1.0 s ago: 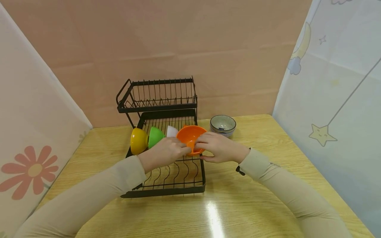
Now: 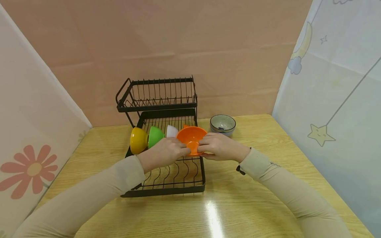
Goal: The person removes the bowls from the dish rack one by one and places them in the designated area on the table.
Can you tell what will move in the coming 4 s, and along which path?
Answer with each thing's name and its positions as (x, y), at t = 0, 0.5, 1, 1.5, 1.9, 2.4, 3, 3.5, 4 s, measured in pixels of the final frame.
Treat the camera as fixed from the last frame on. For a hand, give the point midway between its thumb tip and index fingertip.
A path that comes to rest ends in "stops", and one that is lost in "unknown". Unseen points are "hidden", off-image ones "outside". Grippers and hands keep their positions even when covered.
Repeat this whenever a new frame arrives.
orange plastic bowl: (192, 141) (195, 140) (197, 140) (197, 140) (199, 137) (220, 116) (248, 108) (249, 119) (247, 123)
left hand: (189, 156) (191, 147) (172, 155) (173, 174) stops
right hand: (202, 157) (204, 155) (208, 154) (206, 154) (209, 151) (227, 131) (247, 118) (249, 126) (247, 129)

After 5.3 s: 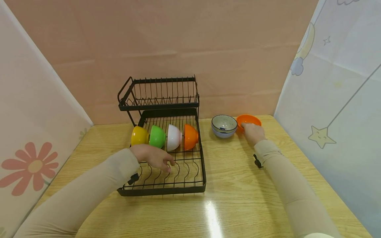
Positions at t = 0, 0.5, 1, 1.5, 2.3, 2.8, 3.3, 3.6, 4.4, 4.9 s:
left hand: (175, 171) (173, 172) (174, 172) (174, 172) (174, 172) (182, 140) (183, 125) (191, 132) (193, 133) (194, 133)
right hand: (247, 131) (244, 131) (240, 122) (218, 136) (218, 156) (220, 155) stops

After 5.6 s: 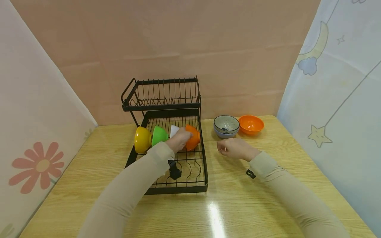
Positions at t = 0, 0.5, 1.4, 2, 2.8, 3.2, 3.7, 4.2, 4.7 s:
orange plastic bowl: (192, 137) (191, 137) (193, 125) (200, 141) stops
left hand: (192, 132) (192, 132) (194, 122) (196, 156) (199, 160) (199, 156) stops
right hand: (224, 153) (225, 154) (225, 154) (225, 154) (224, 151) (218, 129) (207, 151) (206, 155) (209, 155)

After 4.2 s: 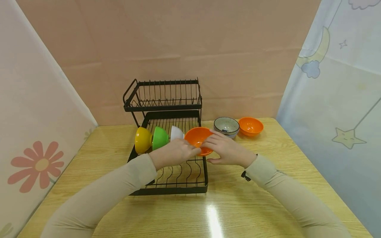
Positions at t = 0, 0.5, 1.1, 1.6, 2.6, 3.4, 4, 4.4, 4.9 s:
orange plastic bowl: (201, 141) (201, 142) (202, 142) (202, 142) (206, 139) (206, 138) (223, 127) (243, 115) (253, 113)
left hand: (198, 156) (198, 157) (199, 156) (199, 156) (186, 149) (185, 161) (185, 159) (185, 156) (187, 155)
right hand: (206, 156) (209, 156) (211, 156) (212, 155) (214, 152) (215, 151) (229, 139) (247, 126) (256, 123)

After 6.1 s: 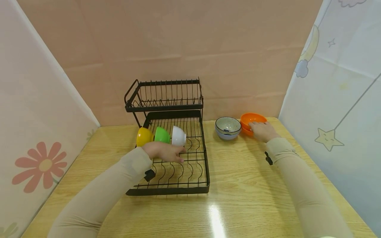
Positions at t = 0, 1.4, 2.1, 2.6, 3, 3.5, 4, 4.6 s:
left hand: (189, 157) (188, 158) (188, 158) (188, 158) (188, 158) (188, 159) (186, 140) (178, 132)
right hand: (254, 129) (252, 128) (253, 130) (244, 123) (227, 136) (223, 156) stops

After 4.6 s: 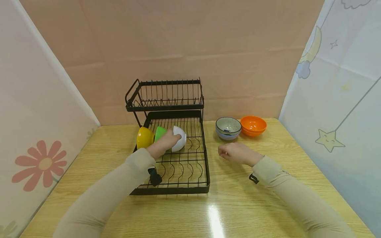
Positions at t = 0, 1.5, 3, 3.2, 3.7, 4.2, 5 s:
white plastic bowl: (179, 139) (179, 138) (204, 139) stops
left hand: (178, 132) (181, 133) (202, 155) (202, 157) stops
right hand: (225, 158) (225, 158) (225, 158) (225, 157) (226, 134) (211, 150) (216, 156)

